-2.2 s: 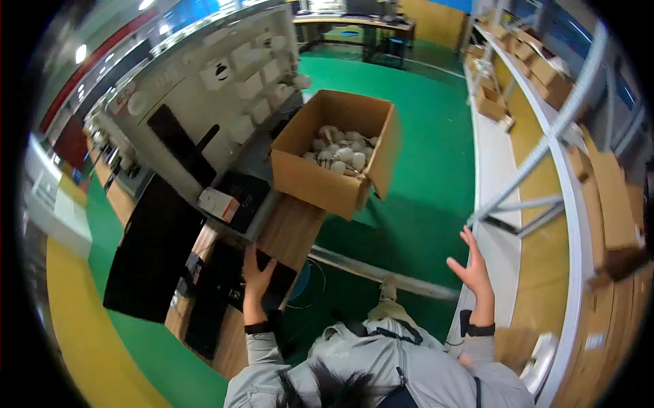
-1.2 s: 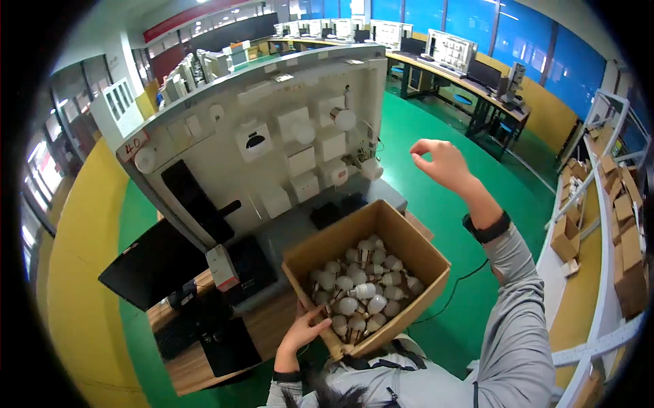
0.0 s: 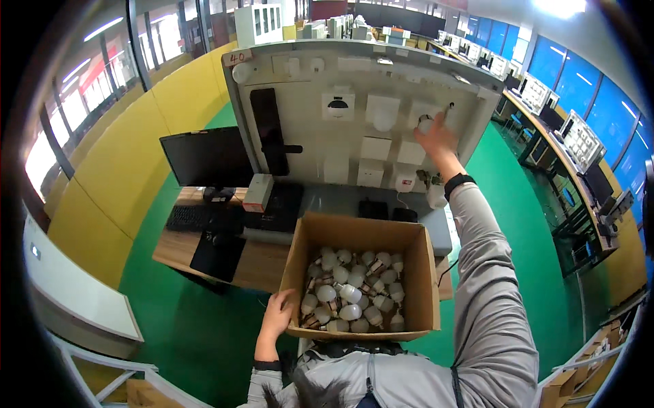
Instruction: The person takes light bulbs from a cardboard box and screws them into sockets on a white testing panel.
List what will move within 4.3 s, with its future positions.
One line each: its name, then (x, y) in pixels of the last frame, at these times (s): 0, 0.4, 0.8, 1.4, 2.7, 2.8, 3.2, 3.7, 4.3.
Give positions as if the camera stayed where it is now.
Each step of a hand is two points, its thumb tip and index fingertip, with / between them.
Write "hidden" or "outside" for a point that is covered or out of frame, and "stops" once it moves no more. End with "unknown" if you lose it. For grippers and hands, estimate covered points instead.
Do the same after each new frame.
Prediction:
right hand: (417, 131)/(442, 111) (417, 130)/(444, 113) (419, 127)/(445, 115) (420, 120)/(444, 120) (416, 132)/(435, 116) (420, 134)/(436, 115) (433, 117)/(432, 123) (426, 142)/(424, 117) (440, 119)/(436, 122)

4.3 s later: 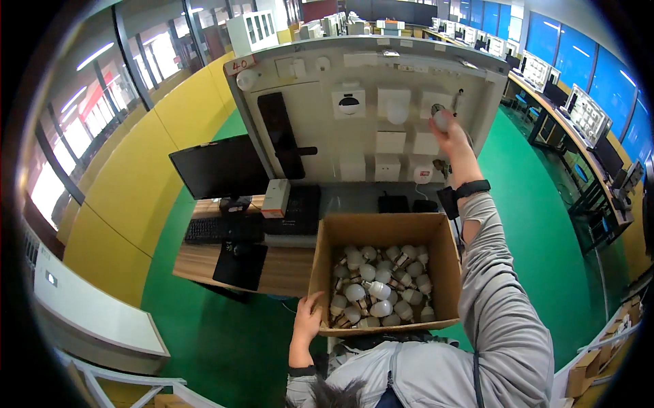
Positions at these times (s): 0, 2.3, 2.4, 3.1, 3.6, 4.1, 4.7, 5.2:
right hand: (446, 109)/(442, 112) (381, 162)/(376, 167) (402, 139)/(392, 143) (384, 104)/(383, 115) (393, 120)/(387, 104) (395, 126)/(384, 116) (397, 127)/(384, 117) (380, 115)/(388, 93)

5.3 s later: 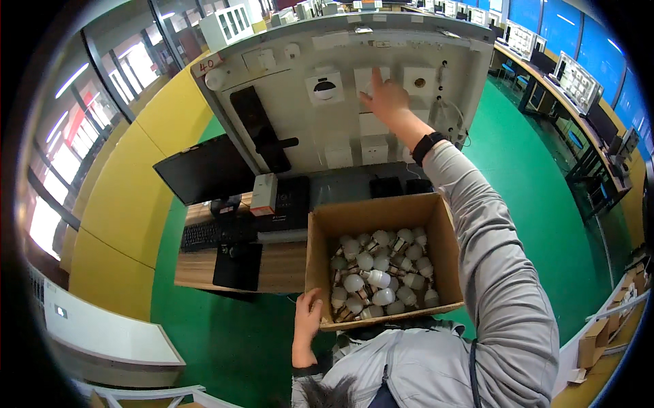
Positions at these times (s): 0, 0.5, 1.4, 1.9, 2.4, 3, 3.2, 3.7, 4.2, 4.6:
cardboard box of light bulbs: (384, 263) (384, 263) (380, 264) (382, 264) (383, 261) (372, 268) (373, 269) (377, 266) (379, 264) (380, 262)
white light bulb: (376, 91) (374, 92) (374, 94) (374, 93) (376, 91) (380, 88) (380, 87) (373, 94) (368, 153) (411, 248)
left hand: (319, 302)/(319, 291) (320, 303)/(319, 290) (320, 303)/(319, 290) (320, 303)/(319, 290) (321, 303)/(319, 290) (328, 300)/(326, 287) (335, 298)/(333, 289) (328, 297)/(326, 284) stops
right hand: (363, 94)/(372, 70) (365, 96)/(367, 73) (368, 85)/(368, 102) (362, 100)/(384, 102) (368, 104)/(387, 90) (387, 102)/(382, 79) (397, 92)/(381, 84) (381, 104)/(369, 90) (382, 159)/(368, 141) (422, 255)/(405, 249)

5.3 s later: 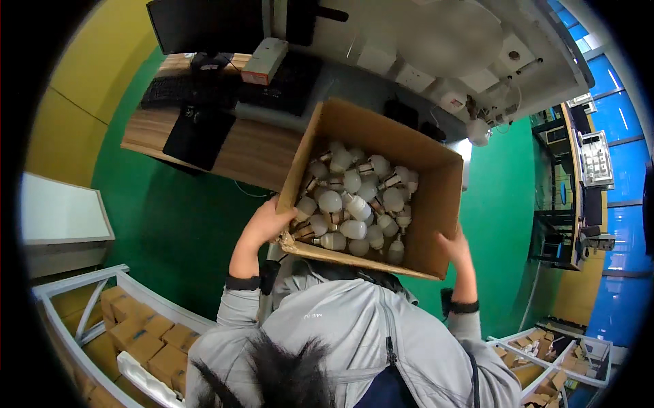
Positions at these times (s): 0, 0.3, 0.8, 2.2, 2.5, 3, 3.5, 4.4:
cardboard box of light bulbs: (368, 192) (370, 196) (367, 204) (370, 166) (359, 161) (308, 114) (226, 84) (170, 59)
left hand: (296, 213)/(288, 201) (288, 218)/(276, 228) (306, 258)/(298, 266) (382, 247)/(383, 256) (386, 249)/(388, 258) (328, 205)/(333, 218) (226, 150)/(231, 162) (163, 96)/(165, 101)
right hand: (440, 231)/(451, 217) (436, 245)/(441, 244) (437, 220)/(438, 215) (424, 108)/(427, 107) (408, 90)/(413, 88) (363, 64)/(369, 62) (285, 40)/(293, 39) (213, 23)/(217, 21)

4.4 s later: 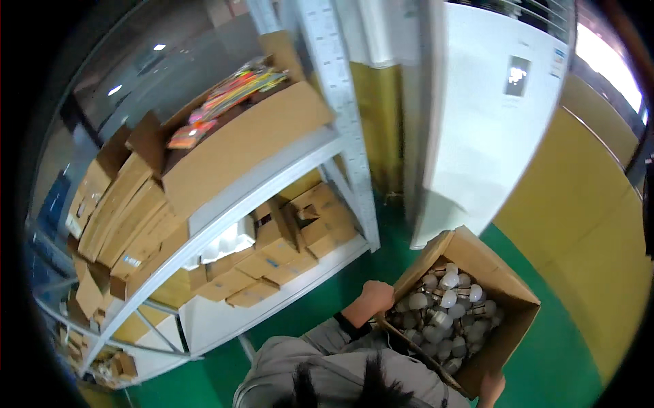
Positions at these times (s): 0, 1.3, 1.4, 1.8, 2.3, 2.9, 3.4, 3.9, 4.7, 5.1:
cardboard box of light bulbs: (455, 311) (508, 357) (512, 357) (514, 357) (546, 382) (583, 397) hidden hidden hidden hidden
left hand: (388, 300)/(384, 299) (513, 285)/(511, 271) (513, 282)/(510, 268) (518, 282)/(515, 268) (568, 312)/(567, 298) (605, 337)/(605, 327) unknown
right hand: (488, 370)/(492, 373) (455, 404)/(448, 406) (458, 403)/(451, 406) (456, 406)/(448, 407) outside outside unknown

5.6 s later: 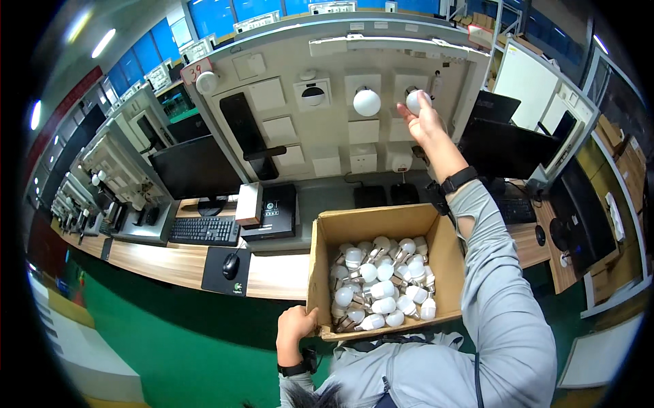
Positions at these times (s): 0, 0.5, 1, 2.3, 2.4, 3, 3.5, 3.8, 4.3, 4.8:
white light bulb: (417, 100) (417, 98) (418, 100) (401, 84) (403, 85) (398, 239) (340, 270) stops
left hand: (317, 311)/(307, 320) (317, 312)/(307, 320) (318, 312)/(308, 322) (318, 313)/(308, 323) (318, 314)/(307, 323) (323, 314)/(312, 325) (323, 314)/(312, 323) (330, 316)/(320, 323) (326, 314)/(315, 324) (325, 315)/(312, 323)
right hand: (418, 89)/(418, 94) (421, 113)/(406, 93) (417, 91)/(419, 92) (414, 80)/(405, 81) (415, 80)/(405, 82) (390, 241)/(385, 232) (333, 254)/(346, 255) (373, 116)/(362, 123) (362, 85)/(376, 93) (372, 101)/(355, 89)

